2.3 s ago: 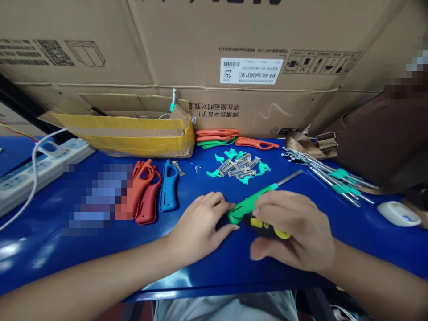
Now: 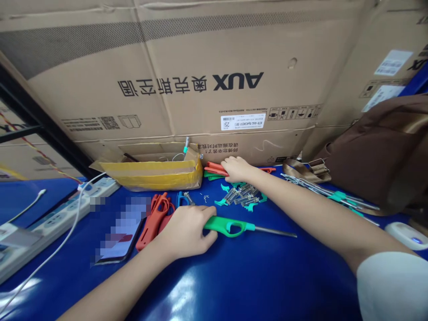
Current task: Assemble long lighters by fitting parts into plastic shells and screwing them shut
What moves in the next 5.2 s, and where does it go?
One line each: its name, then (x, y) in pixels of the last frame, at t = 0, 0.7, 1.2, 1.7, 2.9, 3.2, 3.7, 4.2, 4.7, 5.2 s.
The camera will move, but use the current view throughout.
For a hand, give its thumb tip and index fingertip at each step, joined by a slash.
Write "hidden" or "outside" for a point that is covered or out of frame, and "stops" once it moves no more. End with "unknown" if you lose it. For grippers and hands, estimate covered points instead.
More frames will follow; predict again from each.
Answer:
green long lighter: (231, 227) (221, 203) (220, 178) (233, 168) (236, 170) stops
red lighter shell with teal switch: (215, 170) (218, 162) (269, 150) (265, 178) (242, 224) (244, 233) (253, 260) (247, 250) (245, 255) (241, 227)
green lighter shell: (214, 177) (218, 167) (269, 154) hidden (234, 232) (232, 228) (257, 228) stops
orange lighter shell half: (217, 165) (219, 156) (271, 144) (268, 172) (249, 212) (252, 218) (267, 196) (266, 198) (268, 200) (266, 210)
orange lighter shell half: (217, 168) (219, 159) (270, 147) (268, 175) (248, 217) (252, 223) (266, 201) (266, 202) (267, 205) (265, 215)
left hand: (211, 229)/(210, 228) (205, 209)/(205, 208) (205, 190)/(206, 189) (227, 174)/(222, 166) (234, 231)/(234, 213) (243, 229)/(238, 224) (257, 295)/(248, 251) (241, 256)/(243, 243) (232, 263)/(237, 250) (232, 240)/(234, 227)
right hand: (222, 175)/(220, 167) (227, 169)/(226, 161) (273, 162)/(269, 152) (278, 184)/(271, 178) (243, 237)/(249, 214) (241, 245)/(255, 220) (257, 203)/(263, 205) (258, 205)/(267, 207) (264, 212)/(269, 212) (264, 226)/(265, 224)

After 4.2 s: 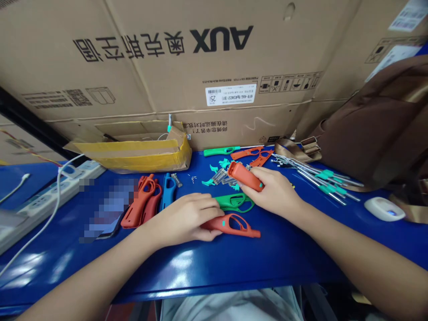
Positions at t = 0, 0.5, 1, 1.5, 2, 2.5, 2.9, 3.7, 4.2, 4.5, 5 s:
red lighter shell with teal switch: (227, 226) (227, 230) (222, 205) (223, 198) (227, 199) (232, 205) (204, 199) (153, 182) (152, 192) (150, 201) (150, 201)
green lighter shell: (231, 202) (231, 202) (231, 202) (231, 202) (231, 202) (237, 212) (173, 224) (162, 199) stops
orange lighter shell half: (250, 177) (251, 179) (251, 189) (254, 183) (264, 178) (258, 182) (255, 182) (250, 199) (246, 202) (238, 211) (242, 190)
orange lighter shell half: (249, 181) (250, 184) (248, 194) (252, 187) (261, 181) (256, 185) (253, 186) (248, 203) (244, 206) (235, 216) (232, 210)
left hand: (221, 231)/(225, 220) (213, 237)/(219, 226) (214, 217)/(217, 205) (220, 218)/(217, 196) (223, 210)/(222, 198) (226, 214)/(225, 203) (188, 211)/(182, 210) (155, 185)/(149, 188) (165, 190)/(152, 177) (222, 229)/(221, 202) (219, 218)/(225, 208)
right hand: (242, 184)/(251, 186) (248, 191)/(253, 191) (247, 204)/(249, 202) (246, 201)/(248, 196) (251, 191)/(256, 191) (250, 196)/(252, 192) (246, 196)/(248, 193) (246, 214)/(254, 208) (244, 215)/(246, 206) (235, 222)/(230, 211) (240, 194)/(247, 199)

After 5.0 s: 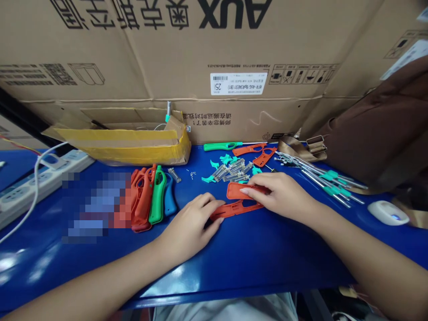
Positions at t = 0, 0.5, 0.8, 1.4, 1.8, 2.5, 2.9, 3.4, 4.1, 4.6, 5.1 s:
orange lighter shell half: (249, 191) (240, 198) (234, 201) (234, 201) (230, 194) (224, 193) stops
orange lighter shell half: (234, 210) (245, 227) (244, 230) (237, 220) (232, 214) (231, 215) (229, 212) stops
metal nozzle tube with wires: hidden hidden hidden (308, 163) (301, 145) (251, 189) (258, 193) (256, 196) (260, 193) (262, 190) (263, 205)
left hand: (220, 218)/(227, 207) (226, 234)/(236, 219) (229, 236)/(237, 218) (224, 227)/(230, 216) (221, 223)/(224, 212) (223, 221)/(215, 211) (220, 219)/(212, 209) (218, 219)/(217, 208) (219, 219)/(220, 210) (218, 220)/(219, 210) (218, 219)/(223, 209)
right hand: (243, 193)/(251, 198) (241, 196)/(236, 193) (246, 186)/(243, 186) (304, 167)/(303, 164) (295, 145)/(291, 147) (247, 192)/(250, 194) (253, 196)/(259, 197) (254, 197)/(261, 202) (258, 197)/(265, 197) (259, 194)/(266, 193) (263, 206)/(266, 209)

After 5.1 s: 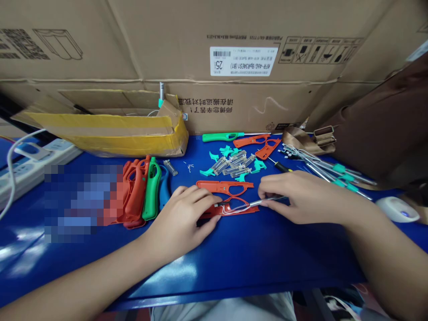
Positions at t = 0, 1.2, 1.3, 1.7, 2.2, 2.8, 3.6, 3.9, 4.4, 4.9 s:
metal nozzle tube with wires: (265, 201) (254, 209) (253, 209) (253, 208) (261, 206) (261, 206) (261, 208) stops
left hand: (217, 215)/(222, 204) (219, 207)/(226, 205) (219, 207)/(226, 205) (219, 205)/(223, 205) (219, 206)/(222, 208) (220, 208)/(222, 208) (218, 209)/(223, 209) stops
right hand: (266, 202)/(269, 205) (247, 211)/(246, 216) (247, 210)/(247, 217) (247, 209)/(247, 215) (248, 219)/(250, 219) (250, 217)/(250, 219) (264, 208)/(268, 212) (264, 209)/(270, 214) (255, 210)/(260, 211) (253, 208)/(259, 211)

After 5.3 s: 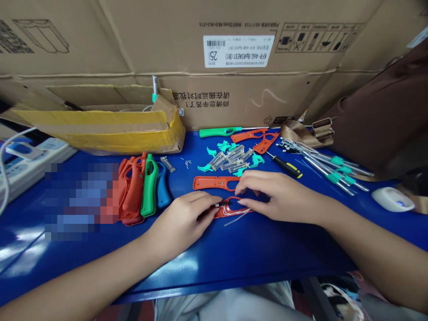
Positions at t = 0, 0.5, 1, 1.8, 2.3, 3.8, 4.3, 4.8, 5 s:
teal plastic trigger: hidden hidden hidden (238, 173) (239, 174) (237, 201) (236, 207) (233, 206) (232, 206)
right hand: (243, 202)/(238, 198) (238, 208)/(221, 207) (241, 208)/(220, 207) (239, 210)/(220, 210) (249, 177)/(238, 174) (248, 201)/(250, 206) (247, 210)/(250, 213) (243, 208)/(248, 214) (244, 206)/(246, 212)

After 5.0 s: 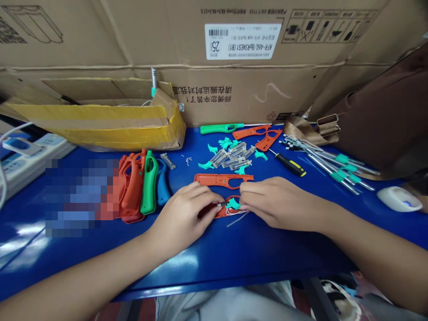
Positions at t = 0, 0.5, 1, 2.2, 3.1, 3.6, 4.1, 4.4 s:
left hand: (219, 206)/(224, 206) (220, 205)/(225, 206) (220, 207)/(232, 199) (223, 214)/(236, 209) (222, 215)/(235, 212) (223, 216)/(235, 211) stops
right hand: (245, 205)/(248, 210) (245, 206)/(246, 212) (238, 199)/(247, 203) (246, 203)/(243, 206) (252, 206)/(250, 207) (248, 206)/(255, 207) (247, 205)/(254, 205) (245, 203)/(251, 205)

